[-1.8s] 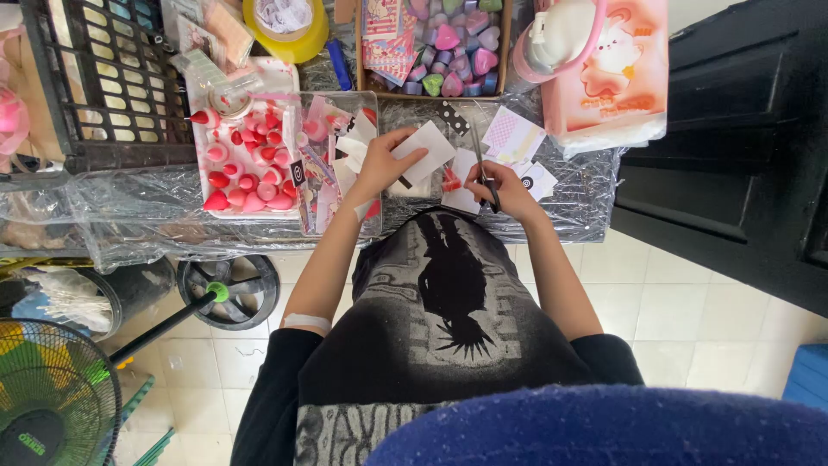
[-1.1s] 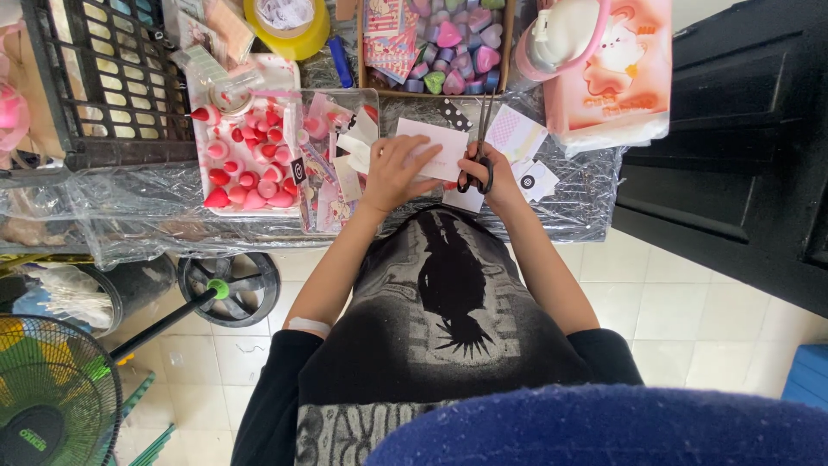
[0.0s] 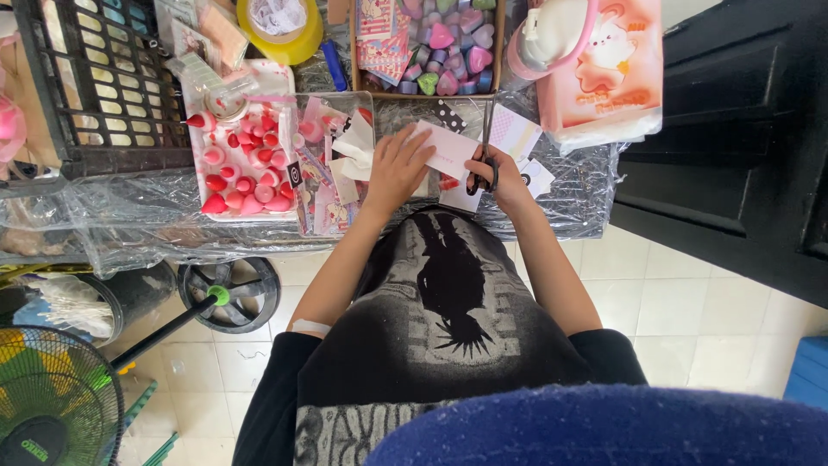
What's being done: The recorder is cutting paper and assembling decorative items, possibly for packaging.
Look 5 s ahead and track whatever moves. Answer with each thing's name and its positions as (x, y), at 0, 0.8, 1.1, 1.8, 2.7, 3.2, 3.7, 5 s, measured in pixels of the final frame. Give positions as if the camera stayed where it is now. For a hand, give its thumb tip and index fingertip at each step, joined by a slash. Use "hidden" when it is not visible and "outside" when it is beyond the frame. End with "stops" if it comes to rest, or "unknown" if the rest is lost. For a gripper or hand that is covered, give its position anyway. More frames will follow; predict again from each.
black-handled scissors: (484, 155) (471, 162) (488, 161) (483, 159) (485, 162) (502, 160) (520, 171) (520, 171)
white card with black edge: (444, 149) (412, 167) (434, 164) (449, 165) (449, 167) (437, 162) stops
small clear bag with red item: (448, 183) (448, 183) (465, 179) (450, 179) (448, 179) (437, 173) stops
black polka-dot paper strip: (449, 115) (449, 115) (449, 115) (449, 115) (449, 115) (449, 115) (459, 123) (441, 140)
left hand: (427, 165)/(430, 146) (404, 181)/(395, 157) (420, 172)/(422, 149) (446, 169)/(450, 162) (438, 162)/(444, 161) (426, 158)/(432, 154) stops
right hand: (467, 163)/(475, 163) (459, 159)/(468, 155) (470, 173)/(479, 166) (466, 163)/(474, 160) (467, 163)/(475, 155) (497, 184)/(515, 152) (462, 139)/(472, 121) (453, 142)/(458, 131)

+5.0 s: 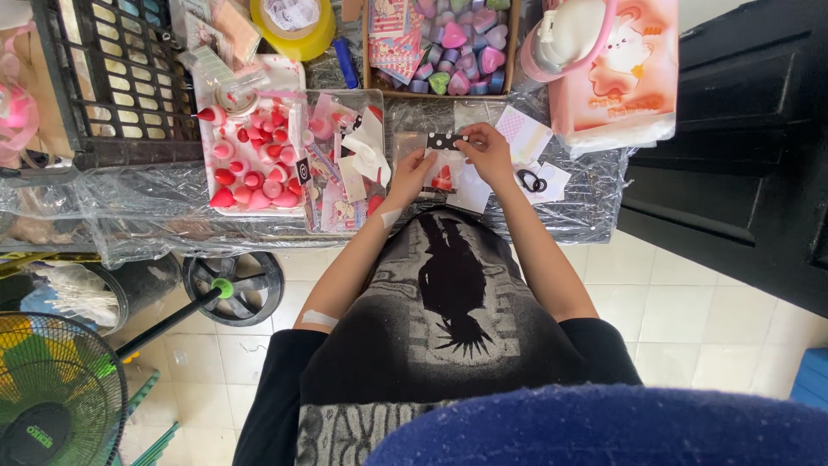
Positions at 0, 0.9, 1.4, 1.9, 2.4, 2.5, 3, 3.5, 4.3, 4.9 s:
black polka-dot paper strip: (445, 141) (444, 139) (444, 138) (451, 138) (455, 129) (462, 124) (450, 143) stops
right hand: (457, 143)/(463, 133) (458, 143)/(465, 134) (458, 142)/(464, 132) (465, 141)/(470, 134) (470, 135)/(475, 127) (478, 131)/(480, 124) (468, 145)/(471, 137) (460, 145)/(469, 136) (460, 145)/(475, 136) (469, 142)/(468, 137)

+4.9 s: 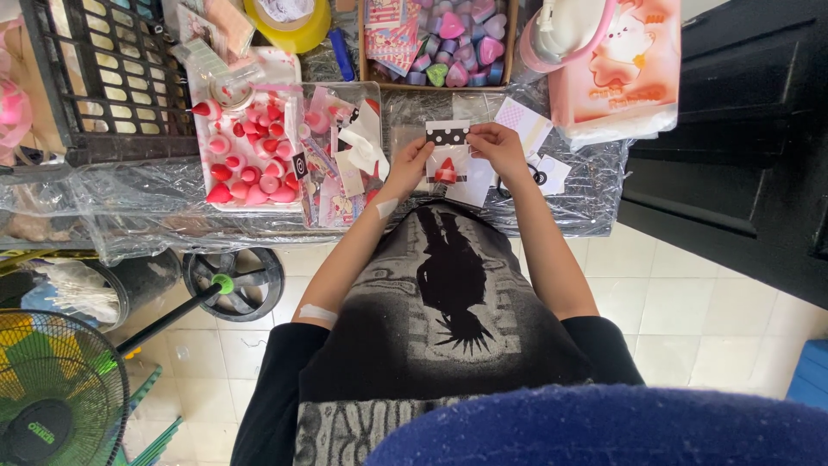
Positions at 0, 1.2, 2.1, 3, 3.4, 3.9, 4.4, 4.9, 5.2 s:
white card with black edge: (448, 151) (441, 142) (437, 138) (438, 138) (440, 144) (440, 146) stops
small clear bag with red item: (445, 166) (438, 157) (437, 151) (436, 156) (437, 159) stops
black polka-dot paper strip: (446, 136) (441, 126) (434, 118) (430, 110) (435, 116) (436, 120) (441, 129) stops
left hand: (431, 144)/(440, 139) (425, 135)/(433, 131) (418, 130)/(427, 125) (417, 126)/(420, 138) (419, 131)/(429, 133) (423, 133)/(424, 144) (425, 139)/(431, 134) (424, 138)/(432, 138) (430, 140)/(438, 142)
right hand: (470, 137)/(469, 132) (452, 168)/(453, 147) (450, 164)/(454, 141) (449, 169)/(450, 149) (459, 138)/(458, 135) (461, 132)/(463, 118) (461, 123)/(460, 123) stops

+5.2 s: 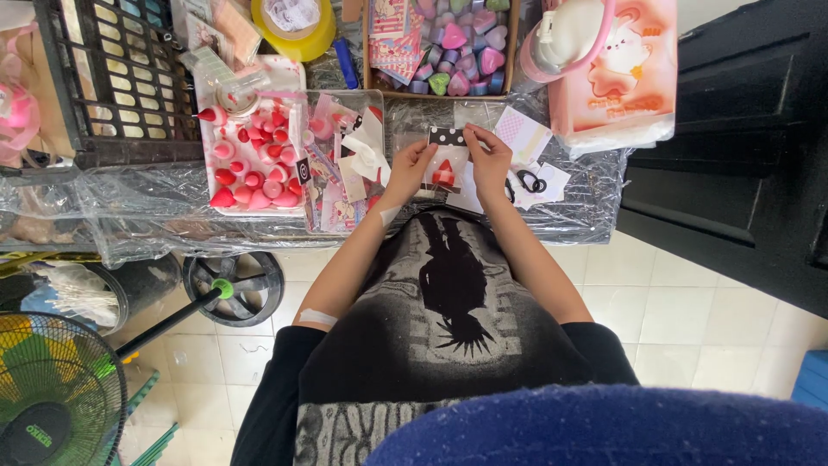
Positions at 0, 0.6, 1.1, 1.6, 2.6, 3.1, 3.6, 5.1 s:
white card with black edge: (446, 157) (446, 157) (445, 155) (445, 156) (440, 128) (435, 129) (425, 120) (422, 117)
small clear bag with red item: (444, 170) (444, 169) (444, 167) (442, 168) (445, 141) (440, 144) (432, 134) (427, 132)
black polka-dot paper strip: (448, 136) (449, 137) (448, 136) (447, 140) (432, 109) (423, 110) (412, 101) (405, 99)
left hand: (434, 147)/(442, 148) (437, 147)/(442, 151) (433, 146)/(438, 150) (432, 150)/(438, 153) (420, 126)/(423, 138) (413, 130)/(420, 130) (404, 122)/(409, 132) (398, 121)/(404, 123)
right hand: (468, 131)/(466, 125) (468, 135)/(474, 134) (469, 136)/(469, 139) (467, 141)/(468, 142) (464, 152)/(463, 155) (460, 152)/(464, 157) (481, 137)/(476, 146) (477, 140)/(472, 143)

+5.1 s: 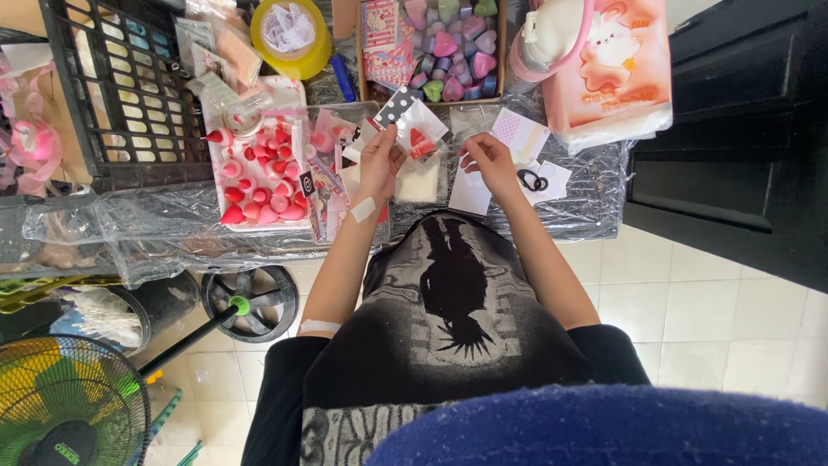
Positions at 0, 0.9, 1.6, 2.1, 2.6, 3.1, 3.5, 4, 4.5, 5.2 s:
white card with black edge: (413, 124) (442, 151) (439, 153) (435, 156) (451, 170) (470, 175) stops
small clear bag with red item: (419, 138) (444, 164) (445, 164) (464, 162) (486, 170) (459, 177) (455, 176) (456, 178) (459, 181) (470, 178)
black polka-dot paper strip: (395, 107) (440, 133) (439, 136) (434, 138) (440, 153) (459, 153) (456, 159) (459, 159) (457, 159) (465, 155)
left hand: (390, 129)/(396, 131) (427, 148)/(432, 150) (424, 149)/(428, 146) (422, 148)/(425, 145) (429, 160)/(421, 148) (439, 158)/(438, 153) (436, 163)/(436, 161) (440, 161)/(436, 151) (437, 157)/(438, 151) (444, 162)/(442, 156)
right hand: (469, 143)/(465, 147) (458, 150)/(460, 150) (459, 150)/(462, 153) (482, 149)/(484, 151) (502, 160)/(504, 162) (473, 163)/(468, 162) (473, 166)/(469, 155) (471, 162)/(471, 159) (469, 165)/(471, 157) (479, 160)/(479, 155)

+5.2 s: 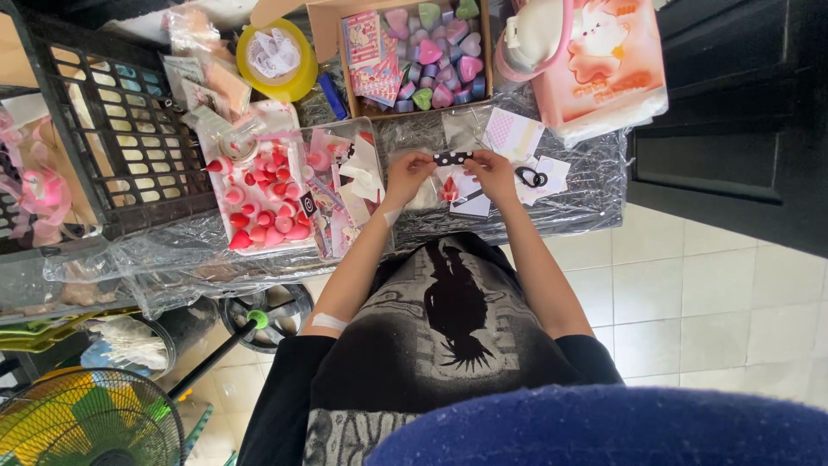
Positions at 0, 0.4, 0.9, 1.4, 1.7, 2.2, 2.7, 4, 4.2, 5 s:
small clear bag with red item: (449, 185) (424, 167) (405, 151) stops
black polka-dot paper strip: (453, 158) (466, 164) (481, 162) (482, 163) (480, 147) (467, 140) stops
white lace ribbon: (273, 53) (273, 53) (273, 53) (273, 53) (271, 44) (354, 104) (413, 164) (412, 159) (412, 161) (420, 151)
left hand: (434, 166)/(431, 160) (416, 150)/(414, 145) (370, 124)/(368, 107) (286, 79)/(281, 73) (266, 88)/(261, 86) (410, 227)/(409, 221) (303, 154)/(298, 153) (406, 150)/(404, 145) (407, 150)/(406, 146) (410, 138)/(413, 132)
right hand: (467, 162)/(468, 156) (478, 174)/(494, 159) (479, 170)/(482, 160) (492, 167)/(490, 162) (487, 160)/(485, 155) (420, 226)/(409, 210) (503, 232)/(503, 244) (422, 184)/(428, 179) (430, 193)/(437, 189) (461, 187)/(476, 166)

